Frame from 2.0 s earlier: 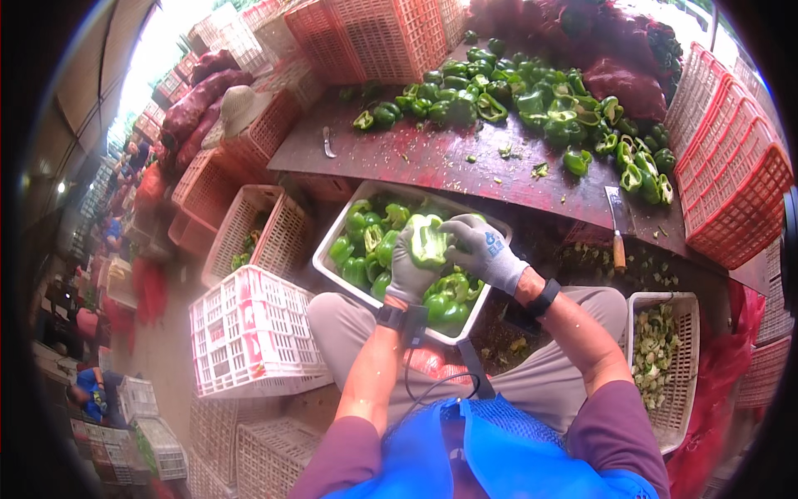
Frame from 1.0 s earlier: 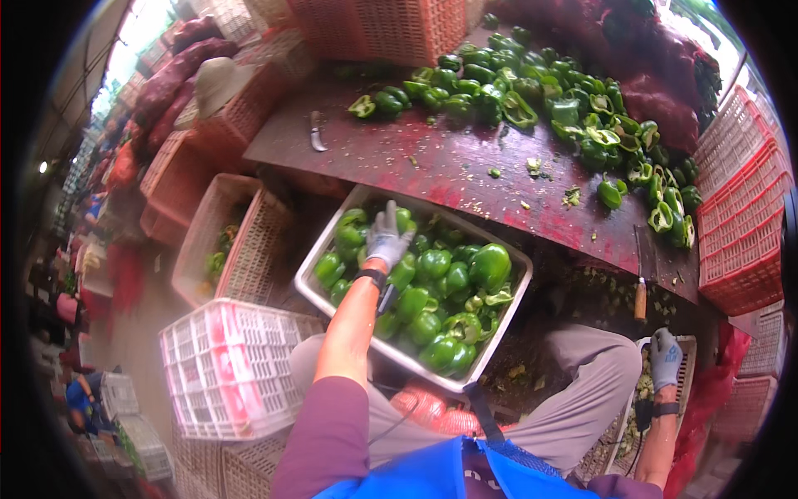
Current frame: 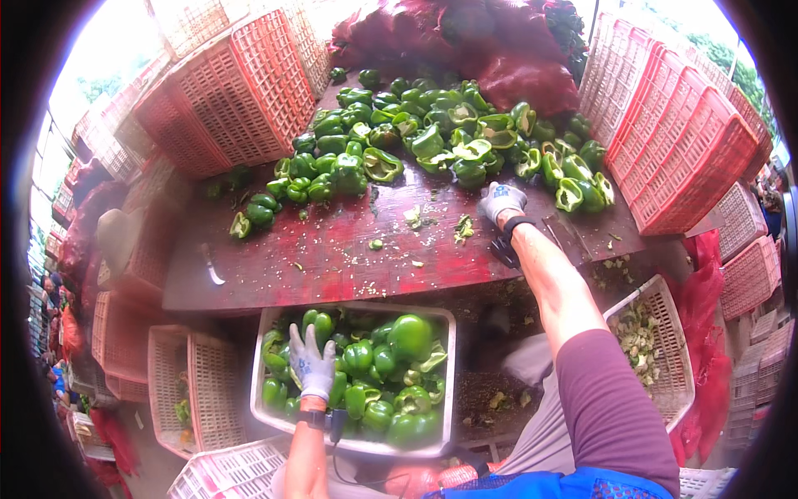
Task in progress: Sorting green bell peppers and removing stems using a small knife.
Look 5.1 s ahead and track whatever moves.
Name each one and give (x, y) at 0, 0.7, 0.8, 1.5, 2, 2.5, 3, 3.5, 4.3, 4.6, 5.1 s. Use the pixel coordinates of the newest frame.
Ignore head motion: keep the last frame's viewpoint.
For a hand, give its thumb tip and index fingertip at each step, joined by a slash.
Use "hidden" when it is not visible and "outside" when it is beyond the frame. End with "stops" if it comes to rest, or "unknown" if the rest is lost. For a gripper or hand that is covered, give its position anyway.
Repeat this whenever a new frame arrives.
green bell pepper half: (491, 196) (353, 351) (343, 367) (333, 398) hidden hidden hidden hidden hidden hidden hidden
green bell pepper half: hidden hidden hidden hidden hidden (485, 148) (362, 337) hidden hidden hidden hidden
green bell pepper half: hidden hidden hidden hidden hidden hidden (481, 128) (484, 124) (332, 348) (337, 386) (384, 378)
left hand: (327, 348)/(306, 329) (348, 358)/(359, 335) (334, 374)/(344, 348) (307, 385)/(317, 363) (340, 349)/(314, 333) (341, 357)/(310, 337) (336, 350)/(309, 336) (341, 358)/(308, 342) (307, 355)/(315, 340) (333, 387)/(336, 375) (390, 395)/(369, 369)
right hand: (482, 197)/(491, 195) (378, 373)/(372, 359) (364, 388)/(361, 372) (472, 340)/(474, 324) (649, 330)/(656, 316) (490, 157)/(477, 143) (380, 327)/(376, 319) (471, 140)/(491, 128) (358, 371)/(345, 355) (355, 405)/(351, 400) (612, 276)/(617, 265)

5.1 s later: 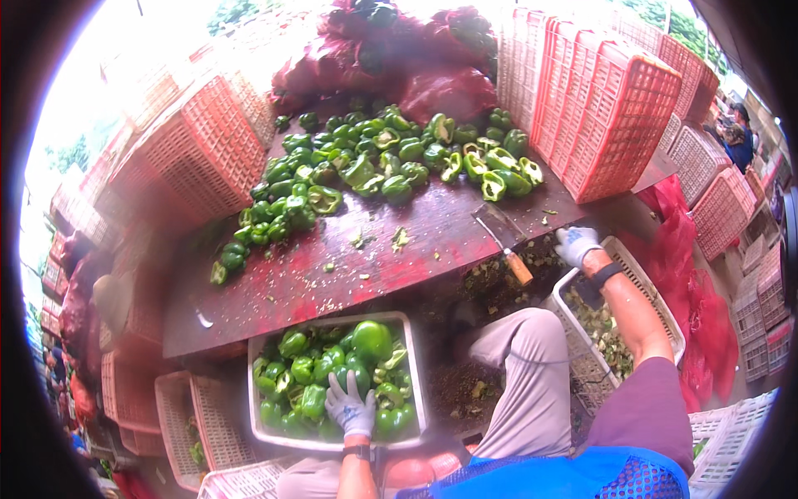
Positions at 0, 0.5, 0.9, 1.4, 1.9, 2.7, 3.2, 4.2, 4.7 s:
green bell pepper half: (494, 186) (494, 186) (439, 182) (436, 189) stops
large green bell pepper half: (515, 183) (499, 186) (428, 205) (317, 377) (328, 406) hidden hidden hidden hidden
small green bell pepper piece: hidden hidden (404, 208) (270, 302) stops
long green bell pepper half: (324, 200) (324, 200) (324, 200) (324, 200) (324, 200) (324, 200) (324, 200) (342, 207) (322, 388)
pale pepper core: hidden hidden hidden (307, 376) (326, 397) (438, 305) hidden hidden hidden
left hand: (370, 399)/(347, 377) (369, 402)/(346, 382) (378, 390)/(356, 367) (287, 375)/(313, 353) (320, 401)/(322, 379) (301, 403)/(273, 393) (303, 398)/(289, 389) (312, 402)/(294, 388) (287, 385)/(279, 352)
right hand: (552, 250)/(557, 239) (500, 191)/(503, 182) (421, 223)/(430, 203) (358, 384)/(332, 366) (357, 411)/(331, 406) (446, 296)/(440, 286) (626, 288)/(631, 279) (355, 204)/(346, 198) (302, 363)/(290, 367)

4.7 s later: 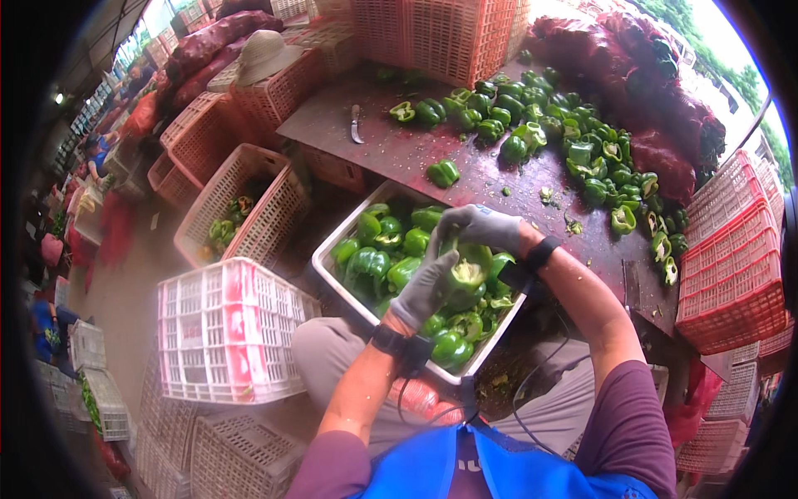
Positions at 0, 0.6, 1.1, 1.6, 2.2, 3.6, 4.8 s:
long green bell pepper half: (464, 277) (444, 271) (436, 282) (437, 306) (422, 277) hidden hidden
pale pepper core: hidden hidden hidden hidden (454, 288) (512, 298) hidden
left hand: (450, 250)/(455, 218) (435, 273)/(450, 276) (424, 278)/(433, 266) (430, 289)/(448, 286) (422, 286)/(399, 259) (441, 319)/(436, 299) (420, 321)/(414, 298)
right hand: (454, 243)/(438, 237) (443, 309)/(437, 296) (456, 267)/(455, 264) (447, 318)/(440, 301) (460, 278)/(450, 284) (517, 298)/(509, 295) (604, 210)/(620, 220)

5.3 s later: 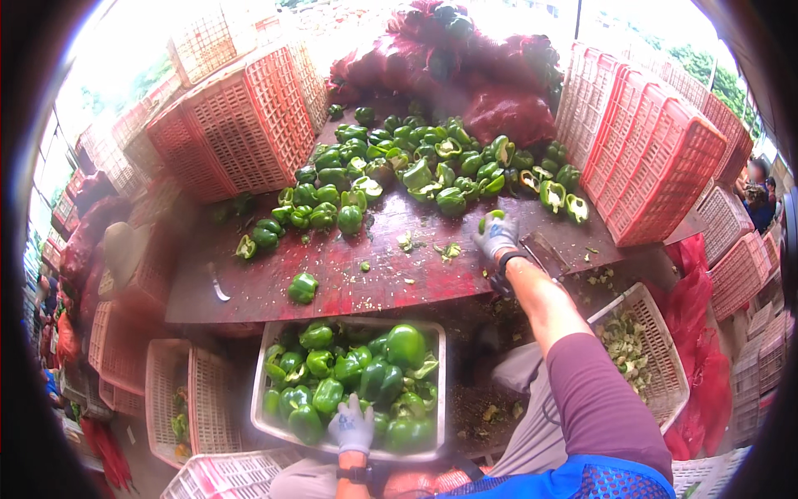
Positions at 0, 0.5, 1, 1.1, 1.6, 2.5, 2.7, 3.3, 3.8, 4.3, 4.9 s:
green bell pepper half: (491, 221) (382, 346) (360, 397) (363, 391) (327, 388) hidden hidden hidden hidden hidden hidden
green bell pepper half: (576, 208) (576, 208) (576, 208) (576, 208) (576, 208) (576, 208) (576, 208) (586, 207) (467, 315) (392, 385) (414, 382)
left hand: (370, 412)/(353, 400) (353, 383)/(369, 367) (348, 394)/(350, 387) (350, 389)/(348, 384) (328, 388)/(319, 382) (433, 415)/(427, 391) (433, 420)/(429, 396) (434, 421)/(427, 398) (407, 372)/(401, 357) (381, 382)/(376, 365) (439, 407)/(431, 384)
right hand: (479, 236)/(489, 222) (403, 362)/(387, 350) (385, 416)/(375, 398) (381, 412)/(373, 394) (396, 390)/(387, 380) (632, 355)/(635, 345) (635, 346)/(640, 333) (585, 222)/(586, 210) (495, 321)/(481, 311) (443, 359)/(433, 346) (595, 270)/(596, 249)

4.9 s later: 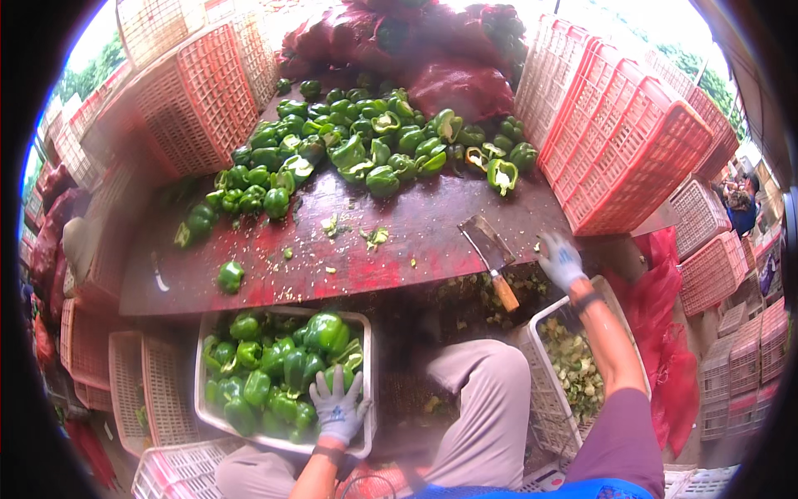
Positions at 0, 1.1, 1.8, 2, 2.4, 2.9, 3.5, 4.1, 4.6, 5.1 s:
green bell pepper half: (501, 175) (313, 393) (267, 342) hidden hidden hidden hidden hidden hidden hidden
pale pepper core: hidden (316, 385) (422, 319) (520, 297) hidden hidden hidden hidden hidden hidden
left hand: (366, 403)/(357, 380) (300, 395)/(311, 375) (291, 350)/(267, 319) (294, 333)/(271, 312) (296, 334)/(275, 319) (257, 348)/(240, 331) (255, 371)/(246, 356) (227, 468)/(213, 437) (218, 438)/(212, 425) (165, 387)/(168, 385)
right hand: (542, 260)/(543, 237) (346, 409)/(322, 400) (430, 329)/(422, 312) (530, 306)/(527, 292) (587, 326)/(592, 310) (313, 341)/(313, 315) (328, 341)/(326, 313) (319, 384)/(299, 360) (365, 366)/(379, 340) (251, 447)/(243, 430)

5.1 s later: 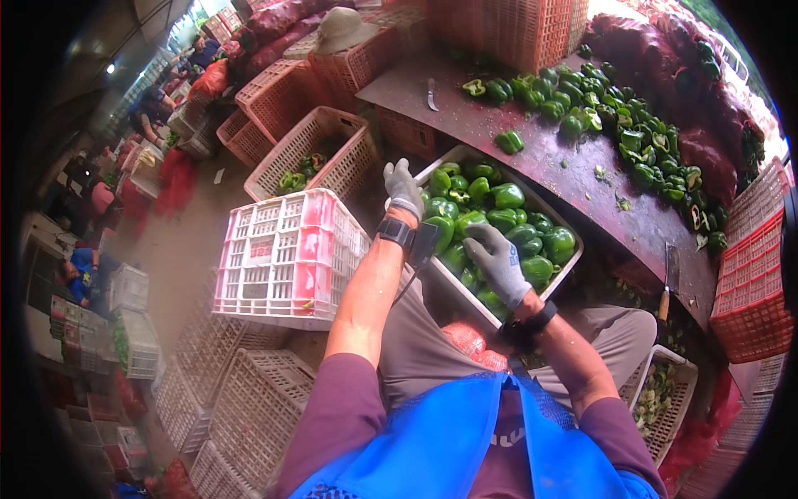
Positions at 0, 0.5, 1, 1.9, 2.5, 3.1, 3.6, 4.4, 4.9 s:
small green bell pepper piece: (509, 142) (509, 142) (509, 142) (496, 144) (457, 160) (459, 168) hidden hidden hidden
left hand: (402, 160)/(391, 163) (366, 265)/(378, 229) (467, 217)/(460, 202) (463, 206)/(463, 203) (442, 175)/(457, 188) (467, 196)/(473, 193) (421, 196)/(425, 187) (435, 205)/(443, 205) (453, 195)/(454, 193)
right hand: (467, 247)/(468, 232) (497, 227)/(500, 206) (438, 274)/(439, 251) (494, 157)/(496, 143) (456, 172)/(450, 150) (459, 188)/(458, 149) (419, 185)/(412, 165) (491, 100)/(492, 74) (502, 116)/(500, 104)

